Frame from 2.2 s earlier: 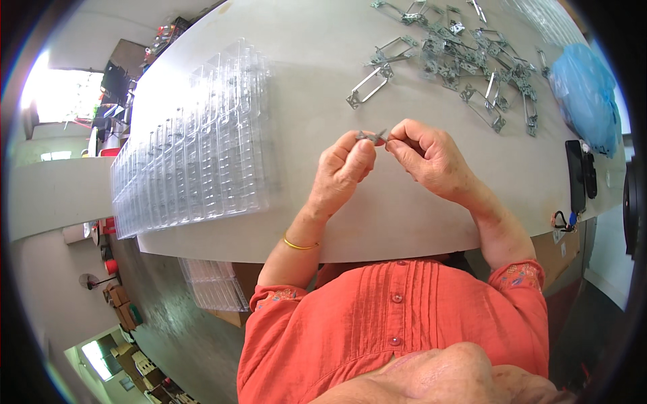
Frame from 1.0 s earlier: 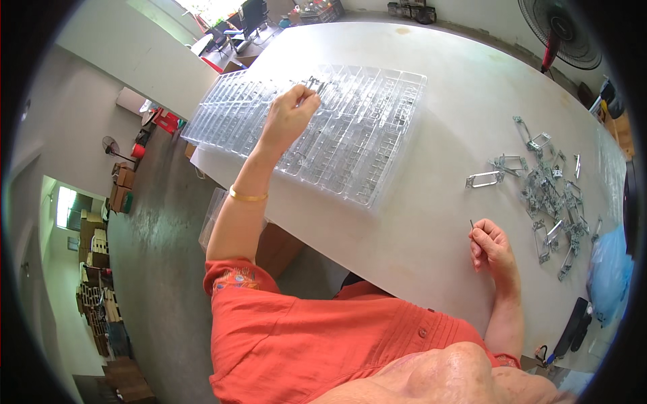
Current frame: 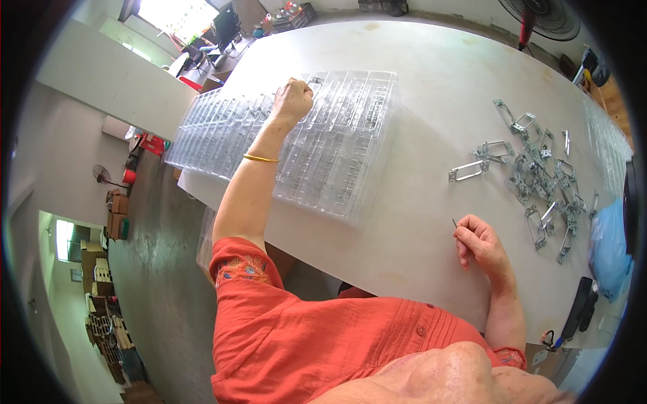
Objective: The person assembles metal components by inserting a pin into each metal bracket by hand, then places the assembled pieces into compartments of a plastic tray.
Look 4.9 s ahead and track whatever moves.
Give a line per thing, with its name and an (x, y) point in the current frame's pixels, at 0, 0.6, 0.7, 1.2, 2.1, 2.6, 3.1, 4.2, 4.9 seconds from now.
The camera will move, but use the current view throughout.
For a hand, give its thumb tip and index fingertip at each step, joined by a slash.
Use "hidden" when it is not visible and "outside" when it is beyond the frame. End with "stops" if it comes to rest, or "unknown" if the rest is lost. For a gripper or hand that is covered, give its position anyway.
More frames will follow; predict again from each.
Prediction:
thin metal pin tool: (455, 224) (456, 223) (452, 222) (453, 220) (457, 222) (458, 224) (455, 226) (483, 204) (474, 206)
metal bracket: (468, 172) (468, 172) (468, 172) (468, 172) (468, 172) (468, 172) (468, 172) (458, 210) (457, 208)
left hand: (307, 92)/(307, 94) (299, 122)/(302, 121) (282, 220)/(280, 238) outside (284, 120)/(291, 110) (308, 106)/(311, 104) (330, 107)/(329, 100) (458, 198)/(455, 208) (459, 209)/(455, 207)
right hand: (459, 227)/(459, 235) (460, 227)/(459, 235) (458, 228)/(457, 235) (457, 225)/(456, 233) (461, 227)/(461, 235) (462, 227)/(461, 235) (461, 228)/(460, 235) (489, 209)/(483, 216) (479, 213)/(477, 213)

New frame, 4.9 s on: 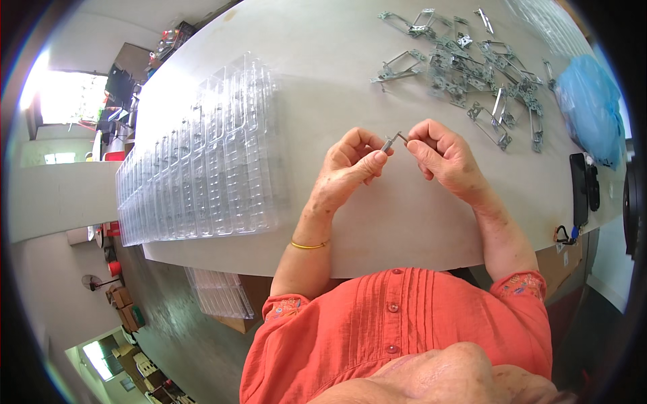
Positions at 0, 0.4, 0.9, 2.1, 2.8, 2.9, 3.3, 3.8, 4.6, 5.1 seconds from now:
thin metal pin tool: (403, 138) (399, 145) (401, 145) (401, 141) (422, 120) (429, 115) (399, 145) (401, 138) (425, 115) (411, 132)
metal bracket: (384, 149) (391, 155) (396, 165) (395, 156) (414, 194) (398, 169) (377, 161) (363, 144) (394, 142) (389, 155)
left hand: (385, 151)/(382, 149) (386, 163)/(379, 155) (397, 178)/(395, 159) (391, 163)/(397, 148) (407, 201)/(413, 182) (395, 172)/(402, 162) (375, 149)/(389, 143) (375, 152)/(371, 124) (387, 167)/(385, 129) (372, 144)/(383, 162)
right hand: (412, 144)/(411, 143) (409, 147)/(400, 134) (410, 152)/(409, 152) (413, 138)/(406, 145) (421, 129)/(424, 137) (429, 123)/(429, 131) (410, 149)/(407, 152) (410, 145)/(406, 154) (431, 122)/(425, 127) (418, 138)/(417, 138)

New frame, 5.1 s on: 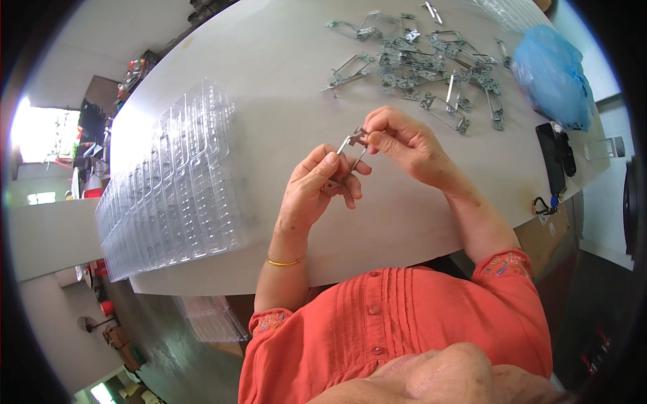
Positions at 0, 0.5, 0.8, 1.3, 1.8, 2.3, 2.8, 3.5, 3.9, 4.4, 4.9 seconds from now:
thin metal pin tool: (364, 132) (361, 131) (361, 133) (366, 139) (363, 130) (358, 135) (365, 141) (358, 142) (362, 142) (368, 123) (368, 120)
metal bracket: (346, 159) (341, 144) (346, 146) (356, 153) (336, 146) (338, 145) (358, 156) (340, 146) (347, 145) (360, 159) (358, 159)
left hand: (329, 150)/(342, 166) (335, 152)/(345, 159) (341, 159)/(349, 160) (357, 164)/(351, 167) (323, 144)/(337, 161) (337, 153)/(338, 167) (356, 165)/(350, 172) (335, 149)/(342, 167) (348, 154)/(342, 162) (358, 171)/(354, 152) (357, 166)/(360, 159)
right hand: (371, 137)/(371, 137) (371, 136)/(375, 139) (371, 140)/(368, 130) (367, 140)/(364, 142) (371, 135)/(370, 138) (366, 137)/(363, 140) (372, 131)/(368, 151) (366, 143)/(366, 150) (366, 144)/(365, 154) (373, 128)/(374, 136) (374, 125)/(374, 134)

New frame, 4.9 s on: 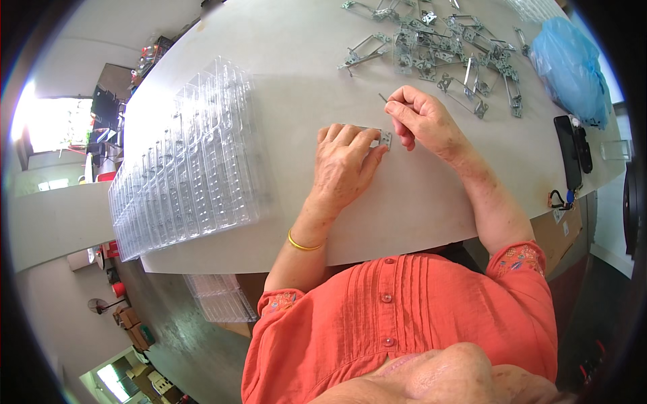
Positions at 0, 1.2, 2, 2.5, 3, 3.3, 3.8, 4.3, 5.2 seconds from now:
thin metal pin tool: (384, 99) (390, 87) (390, 90) (390, 91) (390, 92) (390, 91) (389, 91) (388, 93) (413, 95)
metal bracket: (373, 138) (373, 135) (375, 138) (376, 138) (375, 138) (375, 139) (375, 138) (374, 139) (387, 124)
left hand: (372, 146)/(376, 138) (357, 143)/(355, 139) (357, 146)/(353, 147) (357, 148)/(353, 149) (358, 148)/(353, 149) (359, 150)/(353, 148) (354, 153)/(354, 145) (354, 150)/(352, 148) (370, 135)/(364, 139)
right hand: (389, 104)/(390, 113) (393, 92)/(394, 101) (394, 97)/(395, 104) (394, 96)/(394, 105) (394, 97)/(394, 105) (394, 96)/(396, 106) (394, 96)/(396, 106) (393, 97)/(394, 107) (414, 81)/(412, 83)

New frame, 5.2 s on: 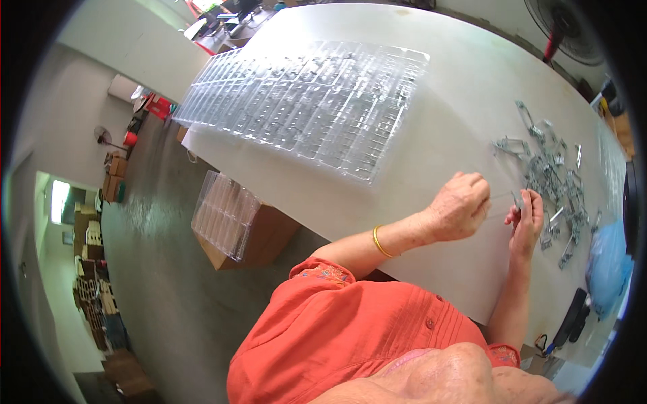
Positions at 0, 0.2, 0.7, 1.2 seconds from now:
thin metal pin tool: (517, 200) (525, 190) (517, 186) (516, 186)
metal bracket: (500, 205) (505, 206) (269, 138) (277, 131)
left hand: (485, 202)/(480, 202) (485, 204)/(480, 202) (318, 125)/(313, 129) (322, 125)/(316, 127)

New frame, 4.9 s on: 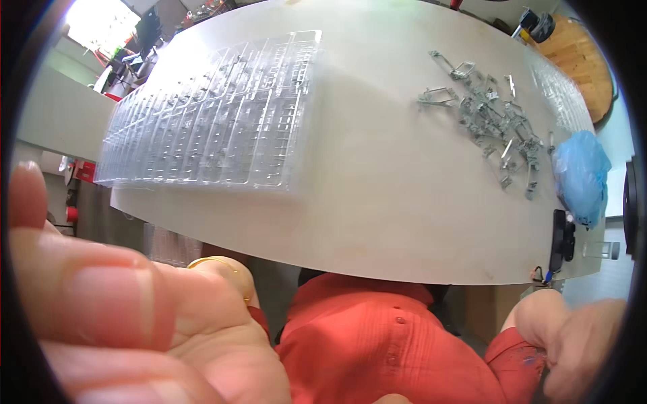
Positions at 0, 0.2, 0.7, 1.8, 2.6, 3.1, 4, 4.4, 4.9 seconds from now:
thin metal pin tool: hidden hidden (463, 190) (411, 180) (431, 161) (426, 143) (422, 155) (419, 156) (441, 144)
metal bracket: (437, 97) (437, 97) (437, 97) (427, 94) (404, 162) (409, 170) (408, 160) (412, 166) (422, 188)

